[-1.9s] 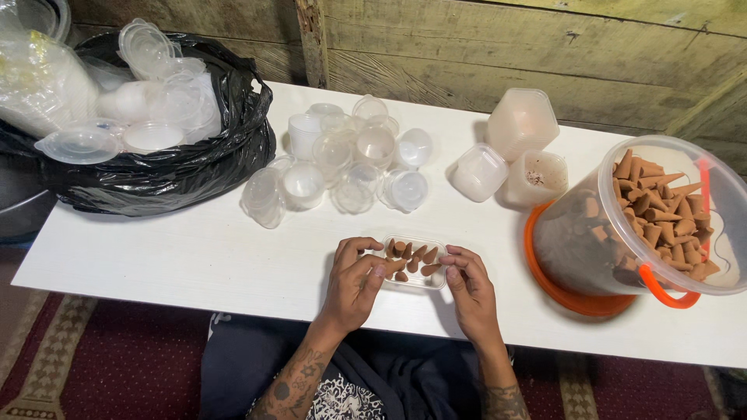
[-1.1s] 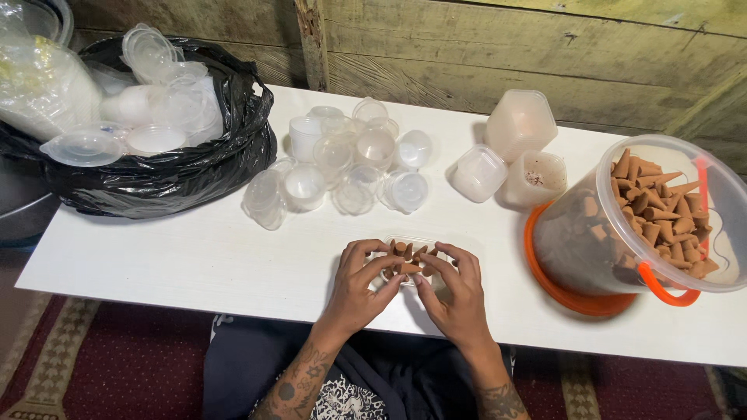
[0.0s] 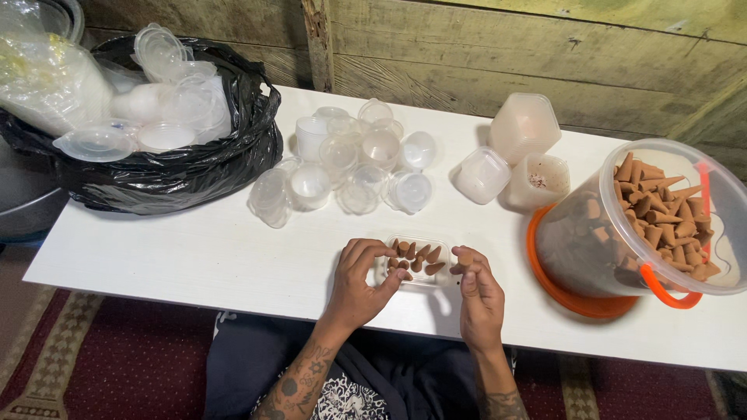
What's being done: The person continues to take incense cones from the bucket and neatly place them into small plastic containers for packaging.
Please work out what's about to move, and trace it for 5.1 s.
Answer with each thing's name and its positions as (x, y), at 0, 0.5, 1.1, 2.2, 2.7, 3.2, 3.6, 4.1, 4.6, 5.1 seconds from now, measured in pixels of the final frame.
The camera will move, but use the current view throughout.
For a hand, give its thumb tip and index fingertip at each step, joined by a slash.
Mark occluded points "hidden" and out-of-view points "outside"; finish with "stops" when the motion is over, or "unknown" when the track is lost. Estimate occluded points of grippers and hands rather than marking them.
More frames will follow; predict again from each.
brown incense cone: (463, 261) (463, 268) (418, 272) (400, 265) (404, 252) (406, 248) (405, 248) (401, 248) (398, 248) (394, 248)
left hand: (404, 271)/(395, 257) (400, 269)/(394, 257) (409, 277)/(409, 266) (392, 273)/(392, 260) (412, 256)/(420, 243) (416, 256)/(421, 242) (415, 258)/(420, 245) (417, 257)/(417, 250) (422, 257)/(418, 251) (388, 243)/(385, 235)
right hand: (469, 273)/(454, 268) (478, 268)/(457, 259) (427, 279)/(428, 267) (468, 260)/(455, 251) (466, 261)/(454, 252) (465, 262)/(453, 252) (465, 262)/(453, 252) (464, 262)/(452, 252) (465, 262)/(454, 253) (459, 263)/(454, 252)

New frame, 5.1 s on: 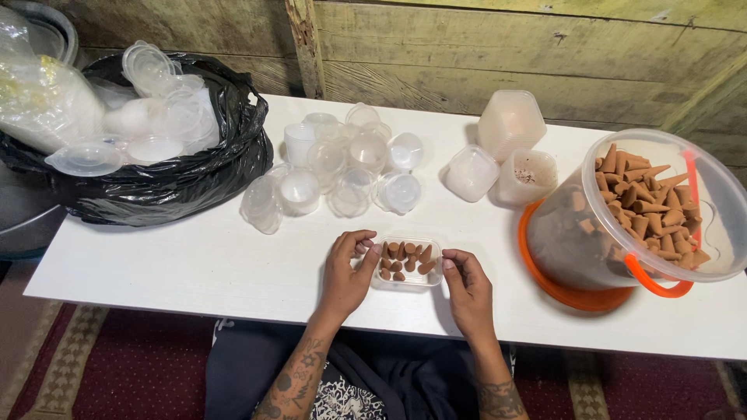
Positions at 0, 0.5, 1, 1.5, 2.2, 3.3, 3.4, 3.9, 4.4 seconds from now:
left hand: (377, 245)/(374, 236) (382, 258)/(379, 243) (382, 258)/(381, 244) (384, 260)/(382, 246) (383, 260)/(381, 245) (382, 247)/(379, 238) (395, 242)/(392, 236) (590, 255)/(592, 246) (619, 195)/(619, 193)
right hand: (449, 262)/(444, 251) (443, 264)/(443, 252) (444, 264)/(443, 253) (443, 267)/(444, 253) (444, 266)/(443, 254) (450, 258)/(447, 248) (454, 259)/(450, 248) (660, 250)/(667, 229) (627, 205)/(624, 202)

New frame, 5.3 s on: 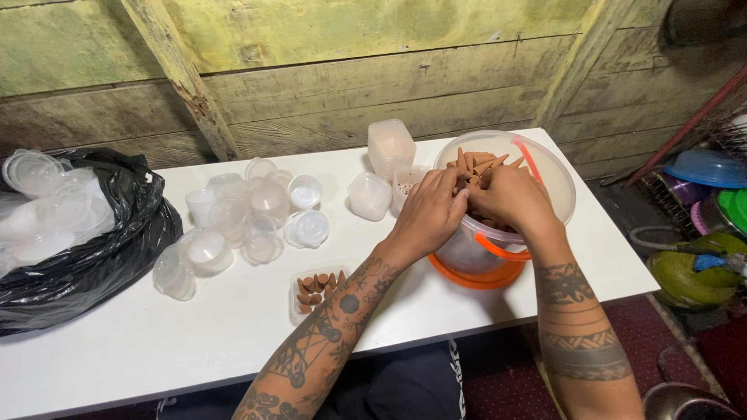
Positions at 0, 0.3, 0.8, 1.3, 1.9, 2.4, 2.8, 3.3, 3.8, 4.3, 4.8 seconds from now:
brown incense cone: hidden hidden (495, 171) (388, 274) (346, 320) (328, 324) (334, 321) (331, 321) (336, 319) (341, 315) (348, 278)
left hand: (465, 190)/(467, 177) (465, 192)/(466, 176) (467, 184)/(457, 162) (354, 275)/(347, 254) (317, 323)/(325, 312) (312, 332)/(309, 328) (318, 326)/(316, 323) (319, 326)/(316, 325) (324, 324)/(322, 321) (298, 311)/(299, 308) (292, 307)/(290, 298)
right hand: (470, 194)/(479, 199) (468, 190)/(479, 202) (500, 178)/(491, 175) (396, 281)/(380, 279) (358, 318)/(349, 330) (345, 314)/(332, 308) (348, 326)/(344, 318) (344, 319)/(341, 324) (346, 322)/(346, 317) (343, 319)/(346, 315) (352, 275)/(352, 274)

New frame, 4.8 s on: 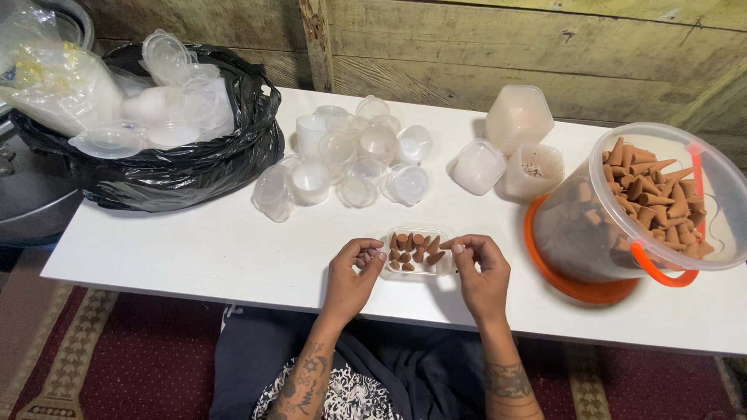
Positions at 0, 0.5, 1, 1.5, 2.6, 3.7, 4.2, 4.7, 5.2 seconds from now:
brown incense cone: (449, 245) (432, 238) stops
left hand: (381, 257)/(380, 248) (382, 244)/(381, 239) (382, 246)/(380, 241) (392, 250)/(385, 242) (397, 247)/(398, 242) (395, 251)/(397, 238) (399, 247)/(398, 236) (397, 242)/(398, 230) (404, 248)/(406, 238)
right hand: (456, 243)/(453, 242) (437, 237)/(436, 237) (434, 238)/(442, 240) (433, 240)/(438, 233) (429, 242)/(432, 231) stops

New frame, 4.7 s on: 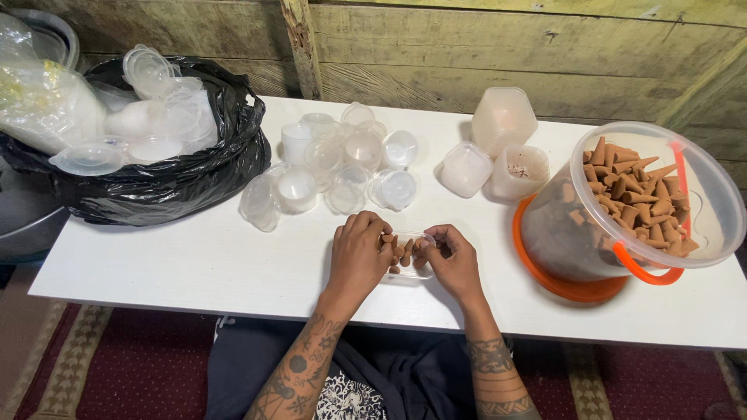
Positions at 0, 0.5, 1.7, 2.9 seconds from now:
left hand: (385, 247)/(387, 236) (392, 253)/(394, 244) (402, 251)/(403, 246) (388, 259)/(378, 229)

